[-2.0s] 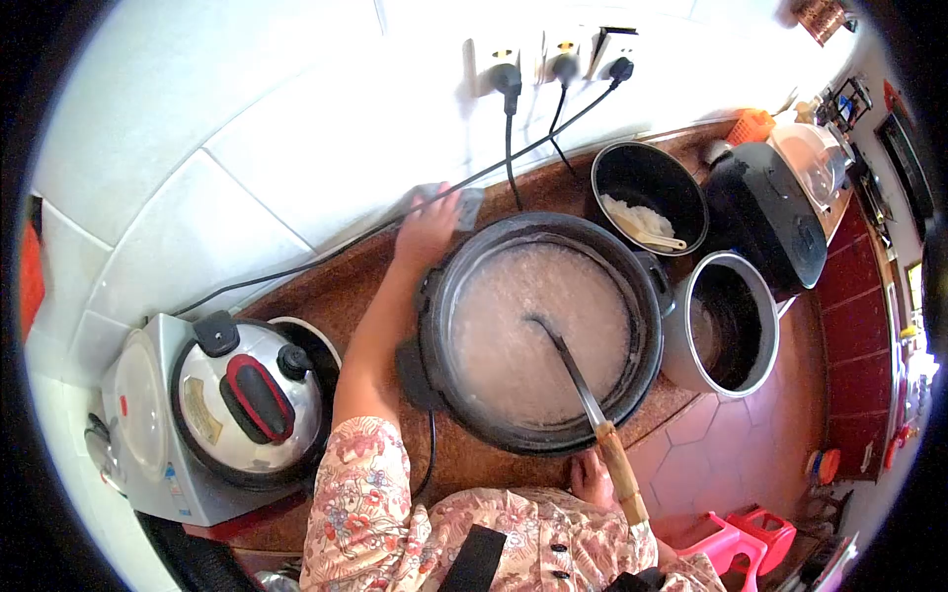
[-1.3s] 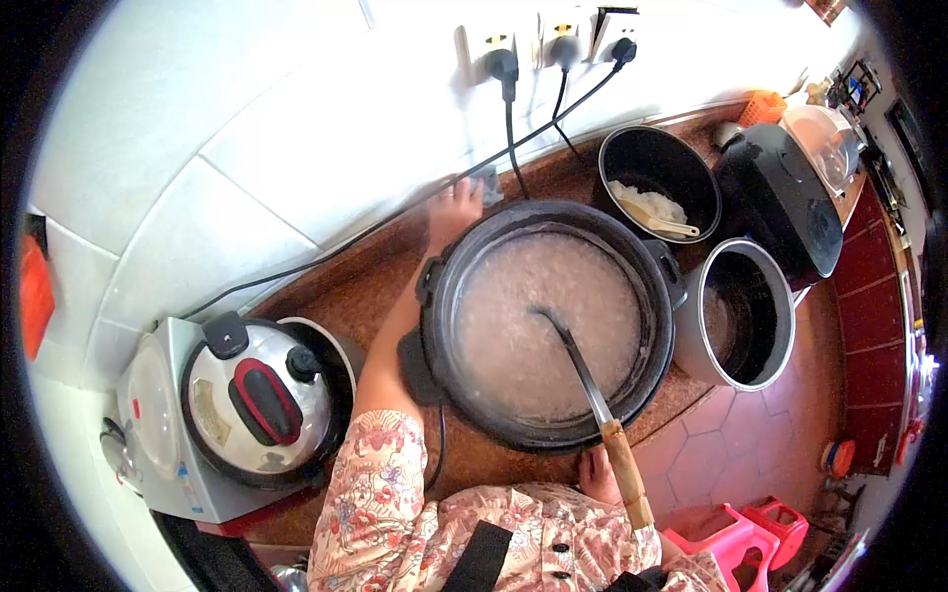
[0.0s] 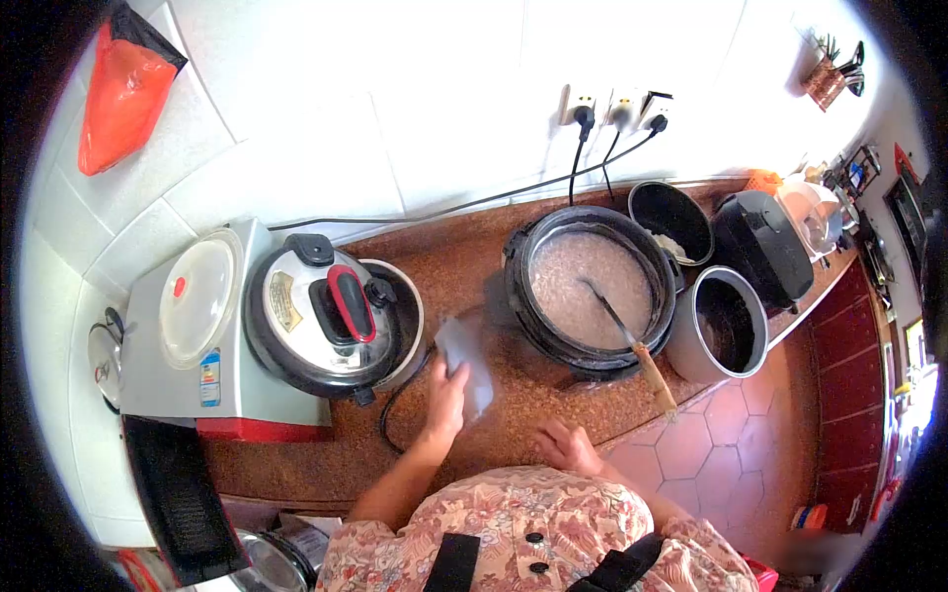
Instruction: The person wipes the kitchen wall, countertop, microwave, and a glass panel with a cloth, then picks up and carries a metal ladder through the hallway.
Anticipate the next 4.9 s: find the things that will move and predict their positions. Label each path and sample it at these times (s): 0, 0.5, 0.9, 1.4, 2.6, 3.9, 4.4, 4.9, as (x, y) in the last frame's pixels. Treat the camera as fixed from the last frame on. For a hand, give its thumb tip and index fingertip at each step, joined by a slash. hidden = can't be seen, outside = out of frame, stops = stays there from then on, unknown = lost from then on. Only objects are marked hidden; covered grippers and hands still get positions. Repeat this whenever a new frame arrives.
grey cleaning cloth: (464, 363) (399, 364) (489, 156) (506, 121) (598, 43) hidden (516, 65) outside
left hand: (465, 363)/(459, 346) (388, 442)/(406, 383) (287, 457)/(261, 433) (318, 466)/(288, 460) (361, 467)/(346, 457) unknown
right hand: (539, 438)/(537, 426) (419, 396)/(414, 350) (483, 157)/(512, 139) (488, 128)/(525, 118) (583, 36)/(607, 45) unknown

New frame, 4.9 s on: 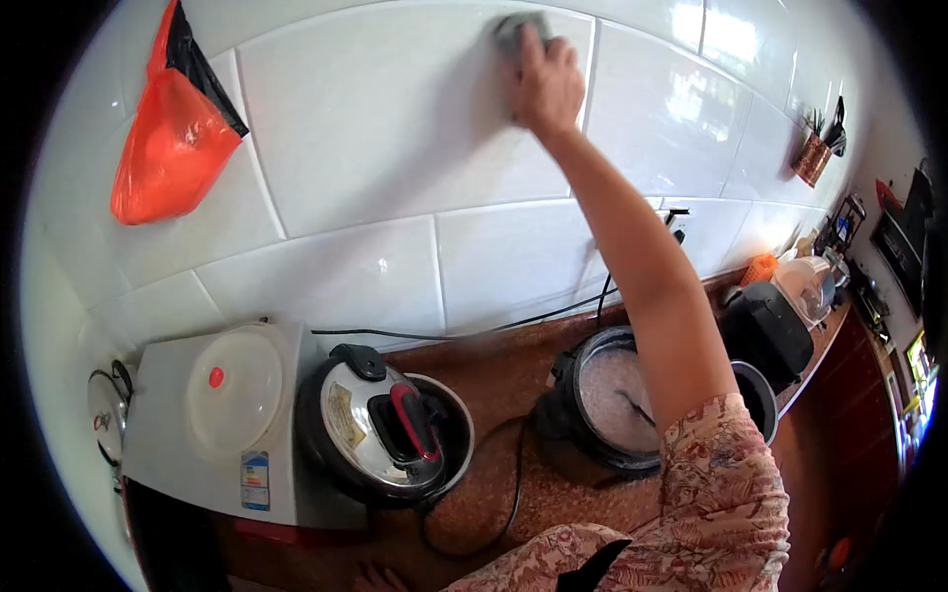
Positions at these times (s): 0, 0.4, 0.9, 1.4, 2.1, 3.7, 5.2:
grey cleaning cloth: (520, 38) (461, 211) (450, 127) (442, 15) (338, 47) (429, 218) (219, 258)
left hand: (390, 570)/(370, 561) (385, 567)/(364, 559) (393, 576)/(375, 567) (383, 570)/(365, 564) (381, 568)/(366, 562) (382, 588)/(370, 572) (388, 571)/(366, 563)
right hand: (508, 69)/(524, 33) (493, 220)/(462, 204) (458, 162)/(447, 130) (448, 51)/(436, 18) (352, 78)/(323, 56) (434, 245)/(404, 234) (213, 296)/(212, 289)

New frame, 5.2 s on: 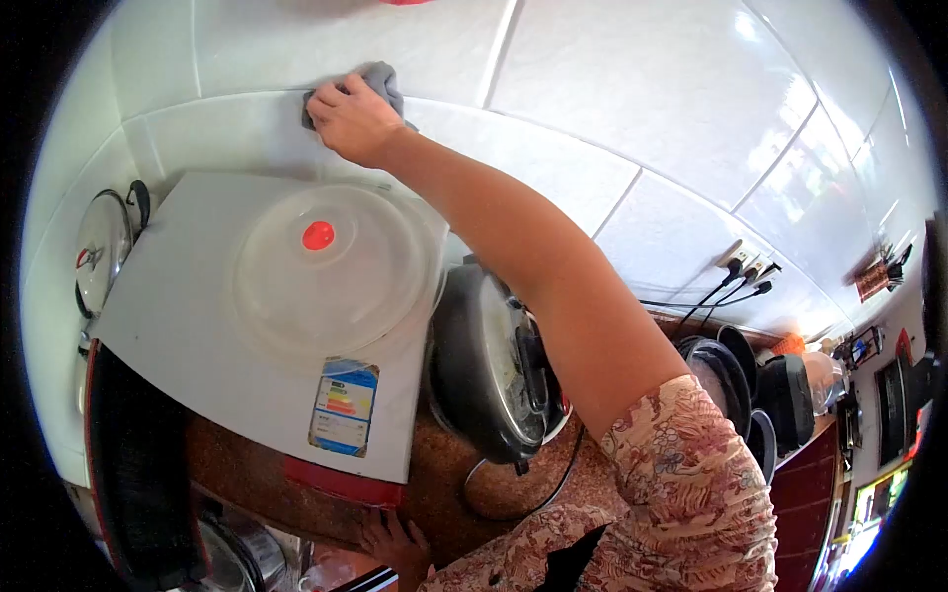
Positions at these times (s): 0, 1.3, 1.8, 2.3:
grey cleaning cloth: (367, 90) (716, 25) hidden hidden
right hand: (336, 132)/(335, 125) (678, 40)/(669, 6) unknown

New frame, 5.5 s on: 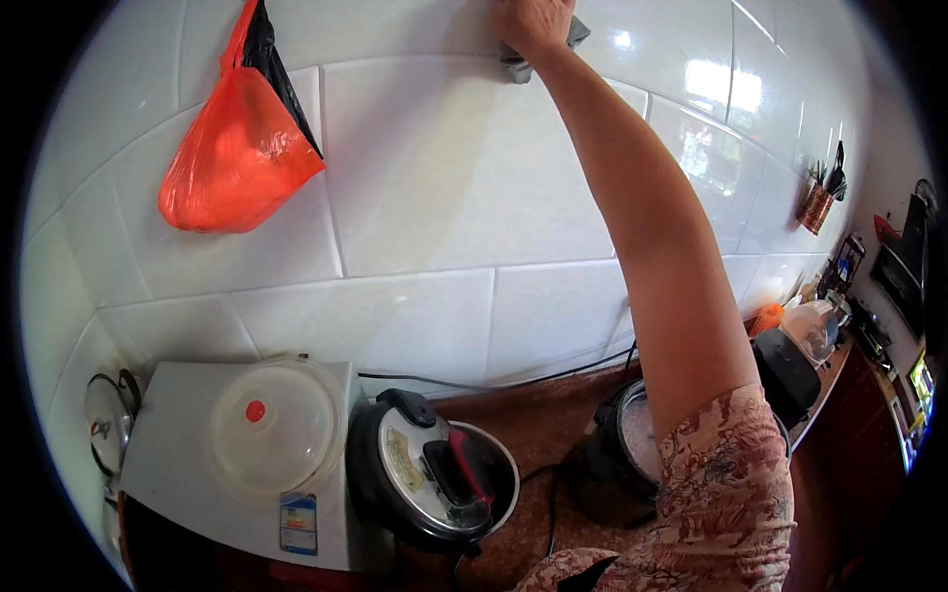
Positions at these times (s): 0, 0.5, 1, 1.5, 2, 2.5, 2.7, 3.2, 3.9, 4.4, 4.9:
grey cleaning cloth: hidden hidden (528, 125) (419, 75) (388, 226) (417, 127) (404, 216) (433, 282) (466, 335) (525, 304) (506, 328)

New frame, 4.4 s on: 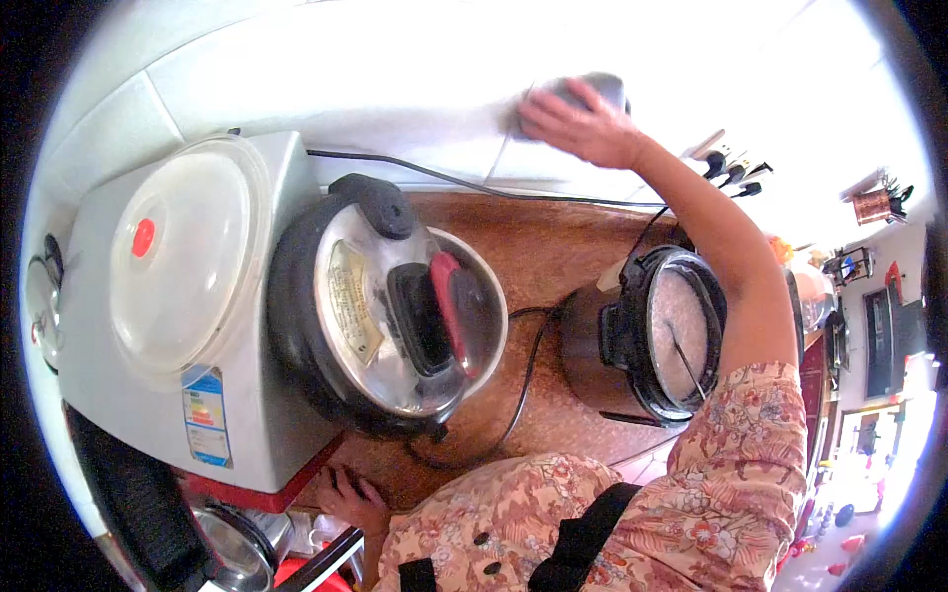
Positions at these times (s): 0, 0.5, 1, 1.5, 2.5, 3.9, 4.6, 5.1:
grey cleaning cloth: (581, 98) (543, 121) (604, 111) (551, 178) (503, 194) (512, 260) (576, 439) (576, 437)
black pressure cooker power cord: (511, 426) (511, 426) (511, 426) (511, 426) (511, 426) (511, 426) (511, 426) (513, 488)
left hand: (360, 480)/(336, 468) (357, 485)/(331, 473) (357, 482)/(334, 469) (366, 480)/(343, 467) (374, 490)/(346, 477) (373, 484)/(349, 468) (420, 451)/(402, 442) (472, 459)/(456, 429)
right hand: (563, 140)/(520, 125) (519, 158)/(481, 143) (574, 142)/(539, 125) (553, 195)/(578, 158) (480, 209)/(498, 179) (478, 264)/(483, 250) (564, 451)/(570, 426) (562, 449)/(568, 426)

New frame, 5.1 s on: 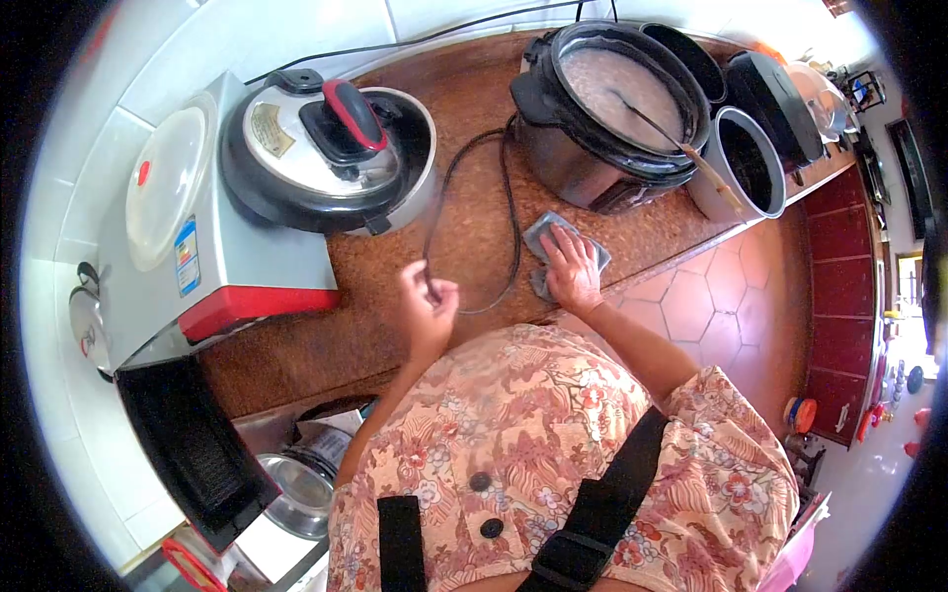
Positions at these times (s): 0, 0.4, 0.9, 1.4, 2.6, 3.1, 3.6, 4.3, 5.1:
grey cleaning cloth: (563, 249) (543, 240) (467, 158) (482, 208) (424, 277) (394, 245) (328, 233) (393, 314) (330, 319)
black pressure cooker power cord: (486, 303) (475, 169) (453, 122) (440, 145) (461, 160) (438, 213) (396, 271) stops
left hand: (452, 292)/(422, 263) (443, 162)/(425, 97) (421, 100)/(405, 40) (402, 118)/(395, 61) (522, 229)/(533, 188) (479, 294)/(468, 242) (367, 392)/(349, 368) (367, 422)/(355, 409) (331, 412)/(322, 401)
right hand: (555, 268)/(547, 237) (535, 258)/(523, 231) (448, 156)/(442, 140) (459, 214)/(444, 192) (430, 307)/(409, 286) (392, 260)/(371, 246) (329, 250)/(313, 234) (408, 334)/(377, 323) (347, 340)/(319, 327)

